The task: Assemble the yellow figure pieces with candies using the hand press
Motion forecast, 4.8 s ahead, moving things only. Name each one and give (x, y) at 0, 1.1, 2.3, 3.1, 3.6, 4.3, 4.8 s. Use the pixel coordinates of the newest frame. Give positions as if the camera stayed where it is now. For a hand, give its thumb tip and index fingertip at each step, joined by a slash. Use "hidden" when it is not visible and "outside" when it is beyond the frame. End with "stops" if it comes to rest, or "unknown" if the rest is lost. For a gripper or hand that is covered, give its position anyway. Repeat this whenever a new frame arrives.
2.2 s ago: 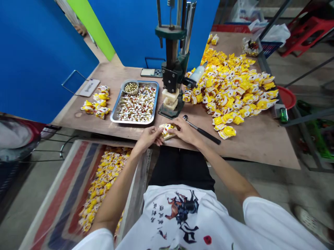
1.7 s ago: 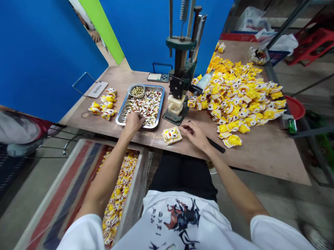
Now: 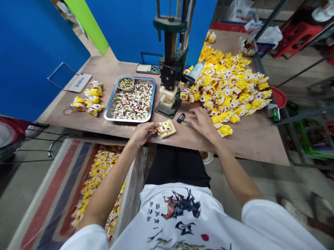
hand press lever with translucent grip: (196, 72) (196, 72) (196, 72) (196, 72) (193, 62) (195, 71) (195, 71)
yellow and white toy figure: hidden hidden (172, 112) (165, 101) (166, 101) (165, 114) (162, 128)
left hand: (157, 125)/(156, 127) (166, 134)/(161, 124) (167, 121)/(159, 114) (169, 105)/(163, 101) (169, 105)/(163, 103) (162, 112)/(157, 114) (163, 126)/(156, 130)
right hand: (182, 120)/(184, 116) (194, 117)/(193, 111) (176, 114)/(176, 107) (189, 99)/(187, 100) outside/(185, 27) (198, 86)/(203, 70) (166, 129)/(163, 123)

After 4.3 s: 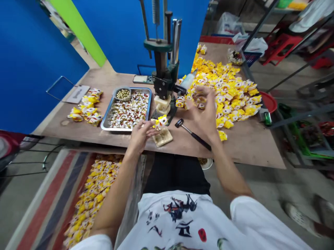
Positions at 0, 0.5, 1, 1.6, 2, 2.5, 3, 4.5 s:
small black-handled hammer: (193, 134) (193, 134) (193, 134) (193, 134) (193, 134) (189, 130) (184, 124) (194, 136)
yellow and white toy figure: (160, 122) (158, 135) (159, 135) (159, 135) (161, 136) (161, 135) (161, 136) hidden
left hand: (157, 120)/(152, 122) (158, 134)/(152, 138) (136, 117)/(135, 117) (150, 123)/(147, 124) (155, 132)/(153, 135) (154, 132)/(153, 132) (155, 132)/(151, 135) (117, 112)/(110, 110)
right hand: (189, 96)/(193, 81) (162, 136)/(159, 131) (171, 131)/(169, 129) (154, 126)/(154, 122) (156, 132)/(156, 131) (170, 123)/(170, 121) (175, 128)/(169, 120) (183, 120)/(182, 113)

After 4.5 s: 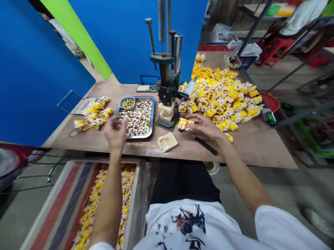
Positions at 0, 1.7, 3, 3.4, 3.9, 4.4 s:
yellow and white toy figure: (185, 124) (162, 117) (167, 141) stops
left hand: (124, 120)/(118, 119) (165, 118)/(157, 117) (146, 119)/(144, 120) (161, 134)/(159, 135) (157, 138)/(158, 138) (162, 139)/(160, 141)

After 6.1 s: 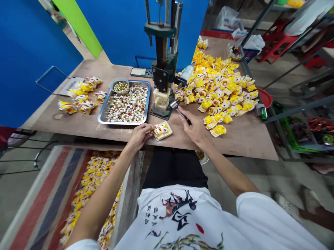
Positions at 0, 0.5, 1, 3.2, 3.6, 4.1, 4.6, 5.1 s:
small black-handled hammer: (187, 119) (192, 129) stops
yellow and white toy figure: (160, 129) (116, 118) (61, 106) hidden hidden hidden hidden hidden
yellow and white toy figure: hidden hidden (171, 113) (157, 114) (161, 131) stops
left hand: (155, 129)/(152, 129) (118, 126)/(108, 122) (102, 108)/(87, 108) (157, 116)/(152, 117) (160, 129)/(153, 135) (144, 110)/(141, 109) (140, 109)/(140, 110) (152, 125)/(154, 124)
right hand: (181, 122)/(175, 112) (199, 102)/(203, 101) (175, 115)/(177, 104) unknown

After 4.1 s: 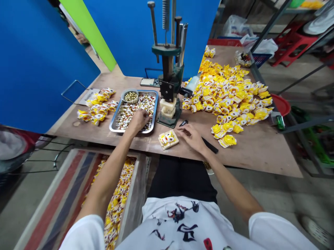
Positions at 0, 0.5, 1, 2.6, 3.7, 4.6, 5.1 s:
small black-handled hammer: (202, 138) (202, 138) (202, 138) (190, 132) (198, 133) stops
hand press lever with translucent grip: (193, 84) (193, 84) (193, 84) (193, 84) (193, 84) (193, 84) (182, 104)
yellow and white toy figure: hidden hidden hidden hidden (181, 124) (167, 110) (166, 112)
left hand: (151, 116)/(149, 116) (148, 116)/(147, 117) (158, 133)/(161, 131) (162, 136)/(157, 138) (131, 118)/(128, 121) (171, 114)/(166, 114) (169, 117)/(165, 115)
right hand: (179, 131)/(177, 129) (175, 128)/(173, 128) (162, 129)/(163, 132) (187, 132)/(179, 122) (185, 121)/(183, 115) (199, 81)/(190, 88) (158, 145)/(164, 138)

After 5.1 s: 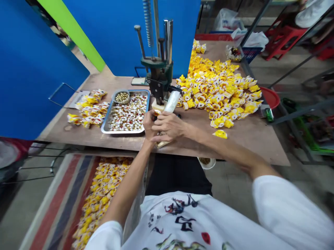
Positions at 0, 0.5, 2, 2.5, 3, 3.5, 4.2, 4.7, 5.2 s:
small black-handled hammer: (190, 131) (190, 131) (190, 131) (190, 131) (190, 131) (184, 134) (177, 138) (188, 134) (188, 134)
hand press lever with translucent grip: (172, 103) (180, 82) stops
yellow and white toy figure: (157, 112) (154, 110) (160, 139) (161, 137) (160, 138) (161, 138) (161, 138) (160, 137) (81, 122)
yellow and white toy figure: (220, 134) (220, 134) (220, 134) (220, 134) (220, 134) (220, 134) (220, 134) (220, 134) (204, 131)
left hand: (160, 117)/(157, 115) (159, 114)/(152, 112) (142, 121)/(141, 121) (139, 117)/(136, 117) (156, 134)/(151, 138) (155, 135)/(147, 136) (155, 136)/(149, 140) (158, 144)/(153, 134) (98, 126)/(86, 129)
right hand: (150, 146)/(156, 138) (194, 71)/(187, 67) (160, 144)/(156, 133) (170, 126)/(170, 125) (154, 133)/(157, 132) (160, 127)/(161, 126) (179, 135)/(168, 128) (193, 128)/(193, 121) (200, 135)/(204, 127)

